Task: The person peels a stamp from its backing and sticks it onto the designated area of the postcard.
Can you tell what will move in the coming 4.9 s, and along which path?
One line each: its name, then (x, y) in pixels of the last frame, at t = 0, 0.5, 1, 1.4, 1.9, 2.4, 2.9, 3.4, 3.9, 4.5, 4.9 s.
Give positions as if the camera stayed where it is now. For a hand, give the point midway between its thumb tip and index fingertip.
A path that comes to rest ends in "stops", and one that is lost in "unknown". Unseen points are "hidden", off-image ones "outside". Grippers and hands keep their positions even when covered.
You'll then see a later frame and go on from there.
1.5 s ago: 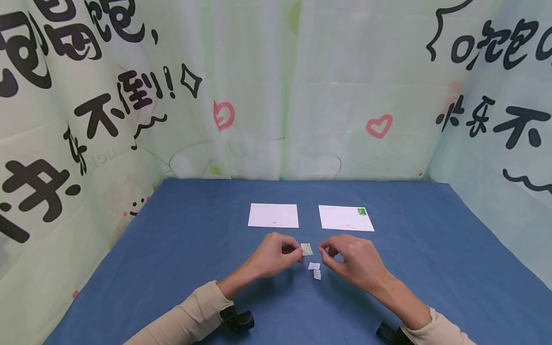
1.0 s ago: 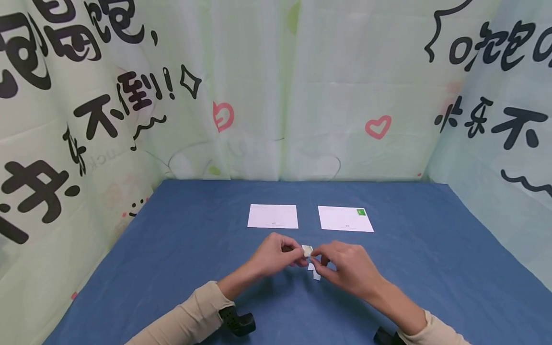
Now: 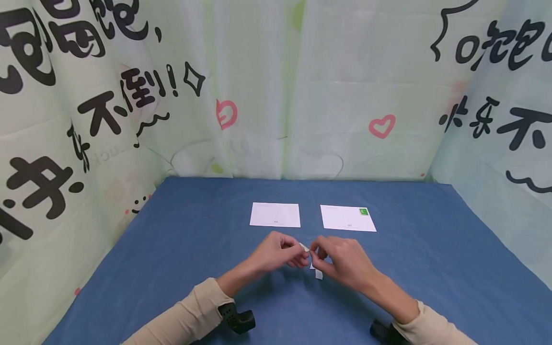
green postage stamp: (306, 249) (306, 238) (305, 231) (304, 228) (304, 224) (303, 219) (299, 215) (296, 211) (293, 208) stops
left hand: (314, 252) (301, 243) (278, 229) (269, 220) (264, 216) stops
right hand: (320, 252) (320, 242) (318, 234) (316, 230) (317, 225) (314, 221) (311, 216) (307, 212) (305, 210) stops

